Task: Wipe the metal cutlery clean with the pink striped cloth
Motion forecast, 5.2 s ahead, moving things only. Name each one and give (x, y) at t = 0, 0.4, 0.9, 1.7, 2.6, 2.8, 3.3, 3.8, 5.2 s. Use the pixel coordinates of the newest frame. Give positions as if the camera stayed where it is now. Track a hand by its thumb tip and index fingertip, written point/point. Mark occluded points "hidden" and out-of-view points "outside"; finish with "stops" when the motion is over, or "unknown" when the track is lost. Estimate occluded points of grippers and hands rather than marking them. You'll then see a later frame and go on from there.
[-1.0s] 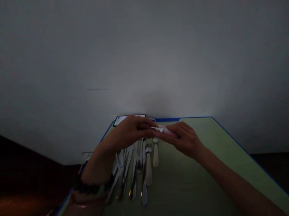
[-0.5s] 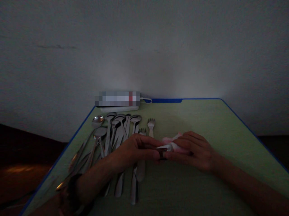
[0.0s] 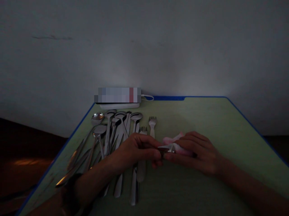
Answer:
pink and white striped cloth: (177, 145) (181, 148) (188, 138) (185, 147) (172, 178) (171, 175) (194, 163) (189, 165) (189, 160)
small fork with cream handle: (169, 151) (170, 150) (182, 134) (181, 146) hidden hidden (168, 141) (169, 137) (165, 141)
left hand: (161, 157)/(163, 154) (160, 153)/(159, 149) (161, 161)/(176, 153) (161, 156)/(169, 153) (163, 155)/(157, 163) (162, 153)/(156, 161) (151, 134)/(148, 146) (148, 128)/(156, 130) (157, 142)/(158, 135)
right hand: (178, 157)/(166, 156) (180, 156)/(174, 146) (186, 142)/(184, 132) (186, 149)/(181, 138) (169, 164)/(175, 168) (167, 160)/(174, 166) (185, 150)/(180, 152) (180, 150)/(175, 148) (184, 147)/(175, 145)

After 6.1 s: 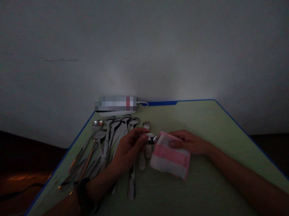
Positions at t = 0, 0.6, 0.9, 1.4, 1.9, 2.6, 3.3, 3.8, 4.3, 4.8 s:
pink and white striped cloth: (171, 157) (173, 157) (169, 159) (167, 146) (172, 146) (180, 135) (187, 130) (162, 130) (155, 128) (170, 123)
small fork with cream handle: (154, 140) (153, 141) (151, 142) (148, 136) (151, 122) (217, 104) (221, 105) (221, 110) stops
small fork with cream handle: (141, 154) (141, 154) (141, 154) (141, 154) (141, 154) (141, 154) (141, 154) (141, 154) (128, 163) (139, 137)
left hand: (146, 137)/(147, 133) (146, 139)/(148, 137) (146, 140)/(148, 142) (141, 133)/(143, 138) (127, 120)/(130, 128) (186, 141)/(186, 128) (196, 138)/(193, 125) (144, 130)/(145, 123) (144, 141)/(139, 143) (152, 130)/(152, 140)
right hand: (171, 147)/(165, 146) (169, 145)/(166, 145) (168, 148)/(168, 151) (170, 136)/(164, 136) (177, 135)/(178, 109) (220, 111)/(218, 106) (220, 109)/(225, 103) (163, 142)/(160, 130) (159, 133)/(157, 127) (175, 118)/(172, 115)

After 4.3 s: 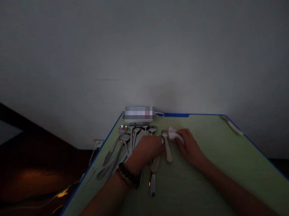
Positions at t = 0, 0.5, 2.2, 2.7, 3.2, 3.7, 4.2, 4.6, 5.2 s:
pink and white striped cloth: (174, 135) (186, 132) (195, 138) (194, 136) (188, 133) (184, 136) (179, 145) (195, 137) (174, 124)
small fork with cream handle: (156, 160) (169, 139) (171, 130) (184, 138) (179, 132) (174, 133) (174, 134) (178, 138) (175, 142)
left hand: (164, 146)/(159, 147) (173, 136)/(172, 145) (169, 138)/(171, 133) (173, 141)/(175, 137) (168, 138)/(168, 132) (166, 139)/(165, 130) (166, 140)/(165, 135) (168, 146)/(168, 142) (171, 146)/(172, 139)
right hand: (177, 140)/(175, 135) (190, 128)/(187, 125) (197, 131)/(194, 132) (198, 124)/(196, 128) (200, 126)/(197, 118) (196, 128)/(189, 122) (188, 135)/(183, 132) (200, 123)/(195, 125) (189, 133)/(182, 131)

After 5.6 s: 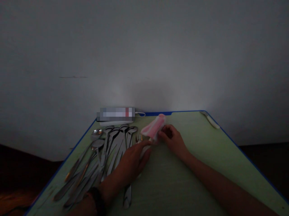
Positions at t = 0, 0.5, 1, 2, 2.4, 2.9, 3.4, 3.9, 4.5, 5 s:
pink and white striped cloth: (154, 128) (157, 124) (156, 126) (155, 131) (159, 132) (162, 127) (164, 125) (160, 130) (165, 125) (168, 123)
small fork with cream handle: (149, 143) (153, 139) (153, 141) (152, 144) (154, 146) (159, 142) (161, 139) (160, 145) (163, 141) (163, 137)
left hand: (149, 152)/(151, 144) (149, 153)/(153, 150) (150, 154)/(155, 150) (152, 155)/(157, 152) (153, 157)/(158, 152) (153, 158)/(154, 147) (151, 154)/(150, 156) (154, 161)/(163, 153) (153, 160)/(157, 150) (151, 154)/(151, 151)
right hand: (160, 133)/(163, 132) (164, 132)/(163, 127) (163, 133)/(160, 128) (165, 129)/(159, 131) (162, 132)/(160, 131) (167, 125)/(163, 127) (169, 124)/(168, 125) (165, 132)/(161, 128) (171, 122)/(165, 123) (170, 123)/(168, 123)

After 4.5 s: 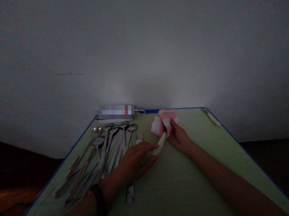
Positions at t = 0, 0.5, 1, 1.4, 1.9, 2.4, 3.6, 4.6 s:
small fork with cream handle: (163, 139) (162, 134) (162, 134) (162, 134) (162, 134) (161, 139) (151, 130) (160, 135)
left hand: (153, 157)/(156, 147) (150, 151)/(150, 148) (148, 151)/(150, 148) (148, 150)/(149, 149) (149, 154)/(151, 153) (154, 157)/(160, 145) (143, 146)/(148, 135) (151, 154)/(160, 146)
right hand: (170, 119)/(165, 120) (169, 120)/(167, 120) (169, 120)/(168, 121) (170, 120)/(167, 120) (170, 120)/(168, 120) (166, 122)/(164, 123) (173, 122)/(170, 116) (171, 119)/(167, 118)

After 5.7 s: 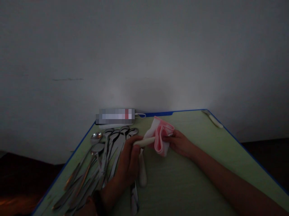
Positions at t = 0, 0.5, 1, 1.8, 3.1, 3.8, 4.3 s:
pink and white striped cloth: (160, 136) (164, 127) (158, 135) (160, 131) stops
small fork with cream handle: (150, 141) (164, 143) (160, 151) (158, 149) (157, 140) (158, 141) (158, 142)
left hand: (137, 146)/(140, 139) (157, 162)/(159, 149) (156, 166)/(161, 162) (154, 163)/(158, 161) (147, 151)/(142, 150) (146, 153)/(151, 160) (150, 155)/(150, 158)
right hand: (163, 140)/(160, 133) (172, 124)/(166, 125) (164, 133)/(161, 134) (164, 132)/(162, 130) (168, 128)/(164, 127) stops

